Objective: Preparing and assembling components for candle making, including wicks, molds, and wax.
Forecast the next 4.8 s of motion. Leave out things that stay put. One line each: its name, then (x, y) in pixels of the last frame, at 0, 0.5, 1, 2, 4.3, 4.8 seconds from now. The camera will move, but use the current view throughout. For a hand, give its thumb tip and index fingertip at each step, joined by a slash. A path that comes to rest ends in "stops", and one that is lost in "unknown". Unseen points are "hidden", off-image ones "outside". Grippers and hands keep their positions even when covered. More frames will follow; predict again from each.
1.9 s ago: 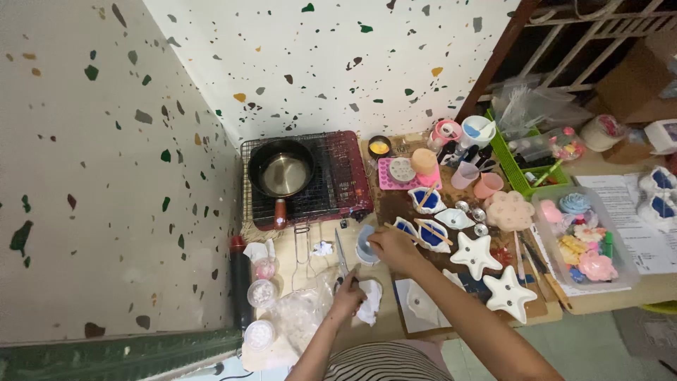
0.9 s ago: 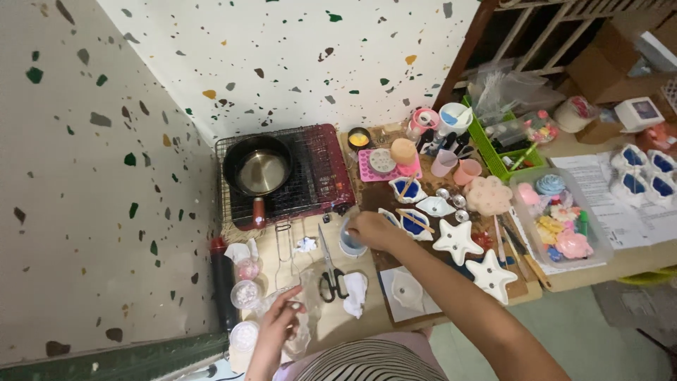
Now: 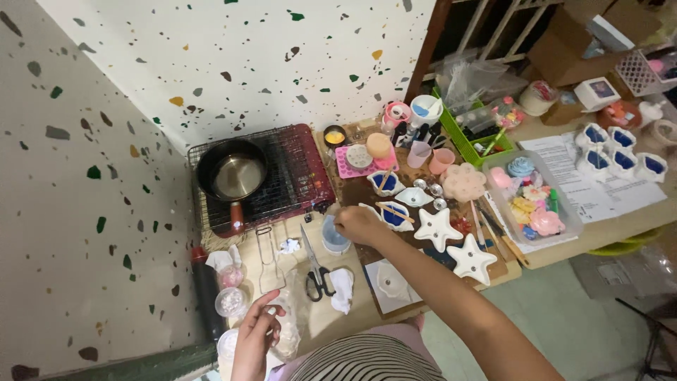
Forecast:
left hand: (272, 316)/(277, 294) (273, 316)/(279, 292) (270, 316)/(276, 295) (253, 324)/(260, 304) unknown
right hand: (337, 228)/(338, 225) (337, 228)/(338, 225) (331, 229)/(332, 229) (329, 233)/(331, 234) (317, 249)/(317, 244) (316, 248)/(315, 246)

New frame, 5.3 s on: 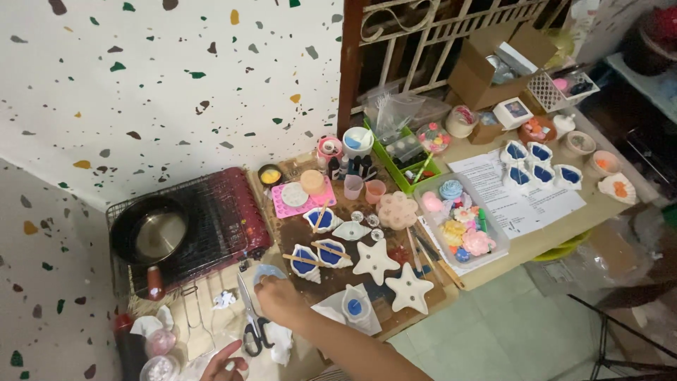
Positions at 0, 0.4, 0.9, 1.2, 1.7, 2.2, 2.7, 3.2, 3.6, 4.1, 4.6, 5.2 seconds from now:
left hand: (235, 367)/(237, 342) (230, 366)/(235, 337) (231, 367)/(236, 340) (231, 368)/(236, 342) (234, 365)/(239, 338) (234, 359)/(240, 335) (232, 357)/(238, 333) (231, 356)/(238, 332) (243, 351)/(250, 334) (236, 352)/(244, 334) (234, 356)/(243, 337) (240, 369)/(246, 351)
right hand: (263, 296)/(262, 293) (261, 295)/(259, 291) (261, 294)/(258, 290) (261, 294)/(258, 290) (270, 276)/(268, 275) (269, 271)/(270, 271) (267, 277)/(275, 274) (269, 279)/(273, 276) (267, 275)/(274, 273) (271, 275)/(276, 273) (269, 276)/(275, 272) (266, 274)/(268, 271)

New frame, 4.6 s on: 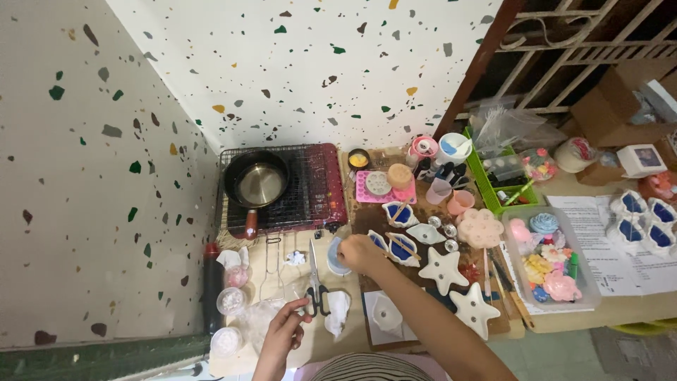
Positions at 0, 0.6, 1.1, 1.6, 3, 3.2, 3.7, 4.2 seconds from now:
left hand: (298, 316)/(308, 302) (298, 329)/(306, 315) (297, 336)/(305, 324) stops

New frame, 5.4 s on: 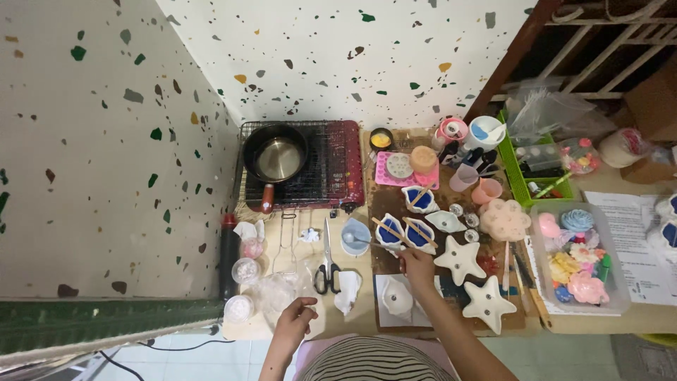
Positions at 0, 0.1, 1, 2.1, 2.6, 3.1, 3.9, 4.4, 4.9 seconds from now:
small metal stirring spoon: (372, 243) (373, 245) (367, 244) (351, 235) (353, 234) stops
left hand: (311, 313)/(317, 303) (312, 312)/(317, 302) (309, 316)/(314, 306) (304, 293)/(313, 283) (305, 293)/(313, 283) (300, 294)/(310, 285) stops
right hand: (402, 251)/(396, 255) (404, 254)/(398, 258) (377, 243)/(379, 239) (353, 237)/(356, 235) (356, 237)/(360, 235) (354, 236)/(357, 234) (354, 233)/(355, 231) (356, 234)/(359, 233) (359, 234)/(364, 233)

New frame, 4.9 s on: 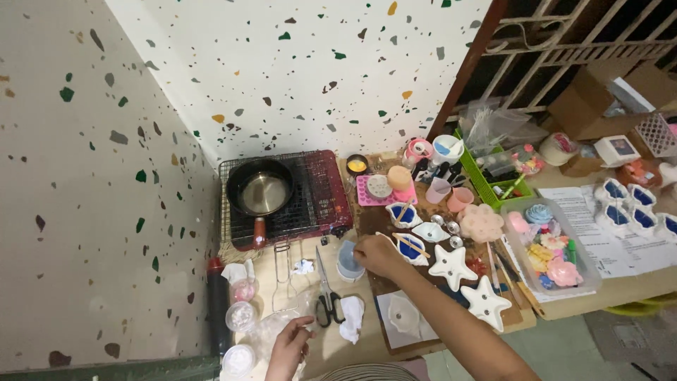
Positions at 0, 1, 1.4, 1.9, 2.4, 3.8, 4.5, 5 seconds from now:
left hand: (306, 332)/(311, 321) (296, 329)/(302, 319) (297, 329)/(302, 317) (296, 330)/(301, 319) (293, 328)/(299, 317) (295, 326)/(300, 315) stops

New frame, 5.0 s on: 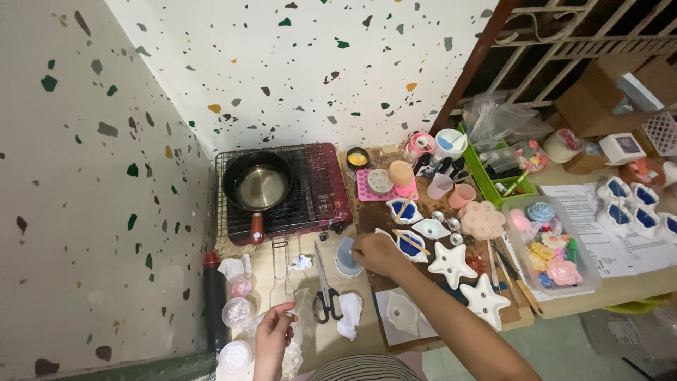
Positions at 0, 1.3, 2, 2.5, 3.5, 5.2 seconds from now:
small metal stirring spoon: (352, 252) (349, 249) (350, 251) (353, 250) (361, 250) (343, 264)
right hand: (355, 254)/(360, 253) (351, 252)/(353, 249) (351, 253)/(352, 250) (356, 251)/(355, 247) (366, 246)/(366, 243) (434, 202)/(439, 198)

